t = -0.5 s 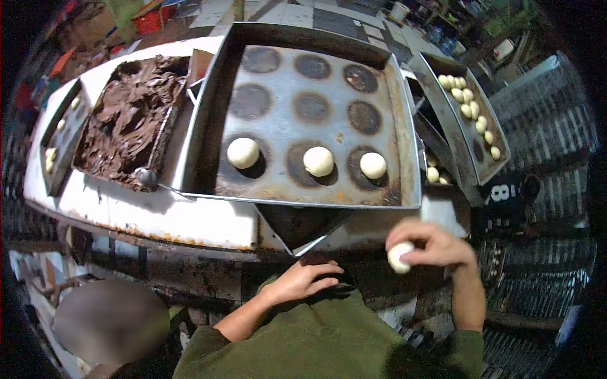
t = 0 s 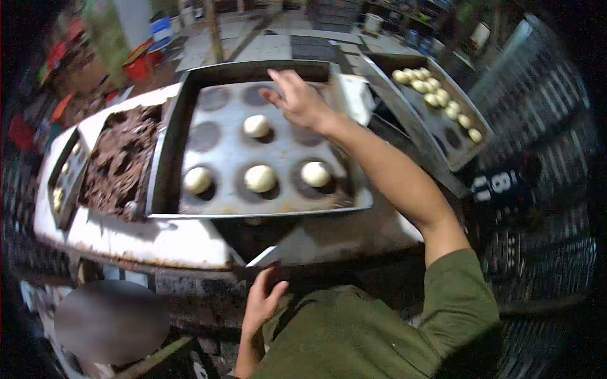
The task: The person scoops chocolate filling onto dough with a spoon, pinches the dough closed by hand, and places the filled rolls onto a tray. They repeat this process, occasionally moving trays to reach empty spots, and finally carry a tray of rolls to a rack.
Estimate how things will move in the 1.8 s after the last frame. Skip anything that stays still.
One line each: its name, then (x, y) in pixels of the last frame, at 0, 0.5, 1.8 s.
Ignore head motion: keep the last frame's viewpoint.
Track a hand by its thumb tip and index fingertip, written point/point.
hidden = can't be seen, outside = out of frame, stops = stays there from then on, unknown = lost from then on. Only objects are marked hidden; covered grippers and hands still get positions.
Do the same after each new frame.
pale dough piece: (475, 135) (462, 121) (172, 329)
left hand: (285, 280)/(278, 267) (357, 288)/(352, 279) (168, 336)/(165, 323)
right hand: (268, 101)/(270, 79) (462, 114)/(463, 111) (141, 227)/(140, 210)

